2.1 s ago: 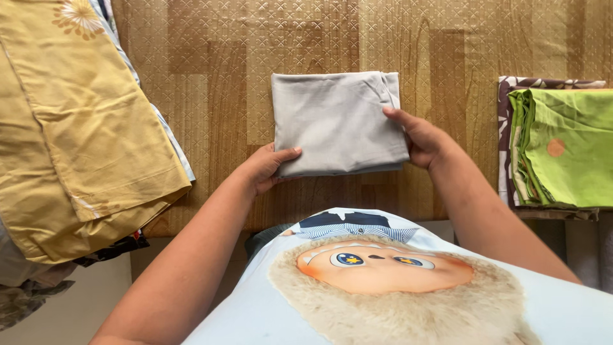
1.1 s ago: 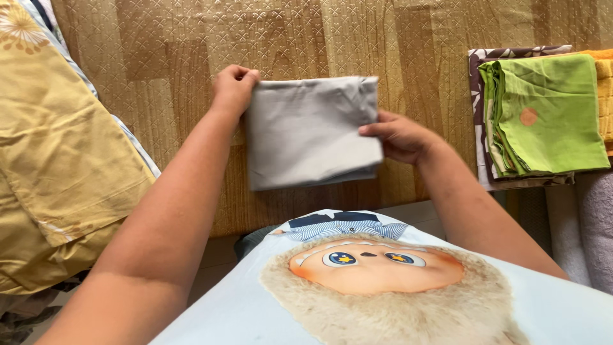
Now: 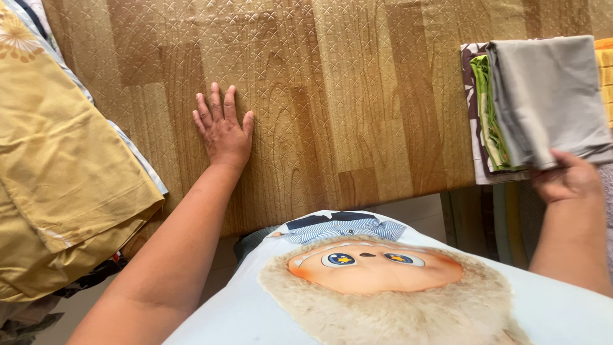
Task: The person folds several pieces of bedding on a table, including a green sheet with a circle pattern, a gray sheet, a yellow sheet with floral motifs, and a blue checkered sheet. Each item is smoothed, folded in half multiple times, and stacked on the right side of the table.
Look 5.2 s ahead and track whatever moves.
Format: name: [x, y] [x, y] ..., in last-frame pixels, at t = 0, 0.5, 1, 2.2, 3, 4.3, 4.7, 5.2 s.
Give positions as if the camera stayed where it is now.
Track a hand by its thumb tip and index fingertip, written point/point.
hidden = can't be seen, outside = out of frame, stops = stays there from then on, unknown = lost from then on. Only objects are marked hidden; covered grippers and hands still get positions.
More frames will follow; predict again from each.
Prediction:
folded gray sheet: [550, 99] [530, 135] stops
yellow floral sheet: [63, 163] [63, 163] [39, 158] [311, 122] [301, 128] [306, 124] [306, 123] [323, 76]
left hand: [253, 114]/[232, 88] [248, 118]/[225, 90] [64, 164]/outside [216, 81]/[207, 84] [161, 139]/[155, 143] [198, 104]/[162, 78] [193, 97]/[177, 89] [259, 51]/[219, 8]
right hand: [558, 148]/[549, 144] [475, 86]/[501, 64] [347, 133]/[357, 102] [405, 111]/[408, 113] [410, 117]/[422, 125] [408, 70]/[432, 44] [405, 86]/[417, 80] [362, 33]/outside

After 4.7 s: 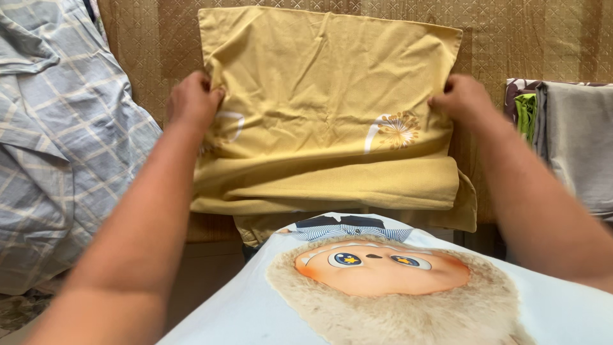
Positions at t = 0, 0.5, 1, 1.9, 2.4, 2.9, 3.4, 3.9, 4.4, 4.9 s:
yellow floral sheet: [328, 125] [349, 80] [351, 85] [343, 106] [338, 104] [341, 104] [341, 105] [336, 43] [329, 21] [328, 85]
left hand: [221, 90]/[206, 80] [291, 51]/[257, 6] [281, 161]/[268, 123] [238, 127]/[233, 125] [227, 65]/[226, 71] [232, 67]/[225, 72] [184, 91]/[195, 96] [170, 7]/[178, 16] [193, 66]/[190, 75] [214, 169]/[202, 173]
right hand: [428, 98]/[440, 93] [392, 42]/[423, 9] [426, 129]/[445, 103] [433, 121]/[429, 124] [443, 68]/[441, 75] [437, 61]/[437, 67] [518, 79]/[513, 88] [491, 4]/[482, 8] [470, 35]/[462, 37] [459, 160]/[464, 165]

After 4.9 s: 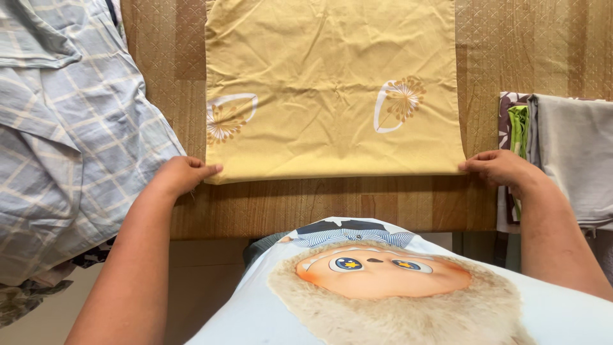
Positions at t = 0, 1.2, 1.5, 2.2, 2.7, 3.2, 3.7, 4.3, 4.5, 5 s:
yellow floral sheet: [333, 88] [336, 111] [337, 115] [336, 112] [345, 100] [346, 94] [345, 94] stops
left hand: [218, 168]/[205, 172] [214, 154]/[217, 157] [202, 154]/[206, 158] [218, 29]/[227, 40] [210, 4]/[208, 3] [208, 2]/[202, 7] [264, 23]/outside [253, 101]/[236, 69] [322, 137]/[319, 105] [264, 201]/[264, 173]
right hand: [462, 167]/[466, 172] [457, 157]/[453, 163] [471, 157]/[465, 160] [456, 48]/[457, 51] [477, 9]/[477, 8] outside unknown

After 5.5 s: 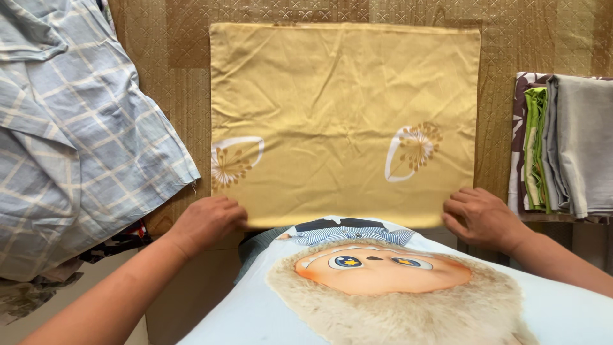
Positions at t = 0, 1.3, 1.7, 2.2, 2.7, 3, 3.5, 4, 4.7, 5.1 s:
yellow floral sheet: [343, 125] [349, 114] [349, 114] [349, 114] [349, 114] [349, 114] [349, 114] [341, 107] [349, 60] [348, 50]
left hand: [244, 219]/[244, 214] [262, 57]/[252, 24] [309, 73]/[307, 40] [321, 109]/[323, 77] [283, 117]/[270, 84] [313, 147]/[308, 114] [324, 160]/[318, 120] [275, 223]/[294, 187] [190, 36]/[193, 35] outside/[207, 1]
right hand: [444, 212]/[447, 207] [444, 44]/[470, 19] [367, 75]/[377, 42] [368, 96]/[383, 64] [417, 111]/[435, 81] [379, 132]/[390, 103] [345, 134]/[351, 102] [416, 219]/[394, 178] [498, 40]/[482, 42] outside/[477, 6]

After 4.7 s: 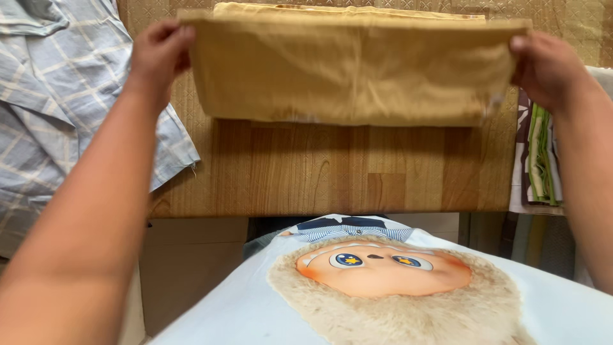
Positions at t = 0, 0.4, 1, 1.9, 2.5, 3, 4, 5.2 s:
yellow floral sheet: [352, 67] [352, 52] [346, 66] [348, 108] [348, 116] [348, 116] [348, 116] [351, 112]
left hand: [188, 38]/[191, 36] outside/[206, 0] [215, 77]/[202, 76] [239, 100]/[210, 77] [269, 126]/[254, 95] [285, 97]/[274, 64] [309, 72]/[302, 36] [233, 83]/[207, 64]
right hand: [510, 44]/[494, 45] outside/[488, 6] [489, 63]/[482, 87] [480, 84]/[482, 89] [437, 126]/[464, 98] [393, 90]/[408, 59] [377, 84]/[390, 47] [475, 94]/[504, 77]

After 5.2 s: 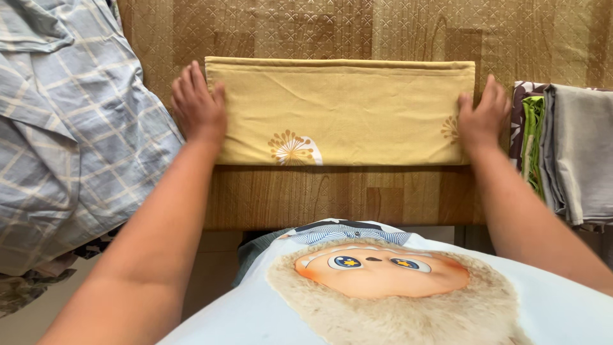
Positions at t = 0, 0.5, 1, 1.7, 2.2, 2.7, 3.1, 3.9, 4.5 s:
yellow floral sheet: [340, 112] [343, 113] outside [323, 101] [327, 98] [342, 97] [336, 92] [333, 86] [336, 91]
left hand: [221, 82]/[196, 63] [229, 87]/[216, 67] unknown
right hand: [461, 96]/[489, 80] [450, 80]/[452, 77] outside [336, 98]/[332, 71] [393, 65]/[400, 50] [421, 110]/[430, 113] [370, 53]/[378, 57] [361, 160]/[370, 127] [374, 178]/[369, 176]

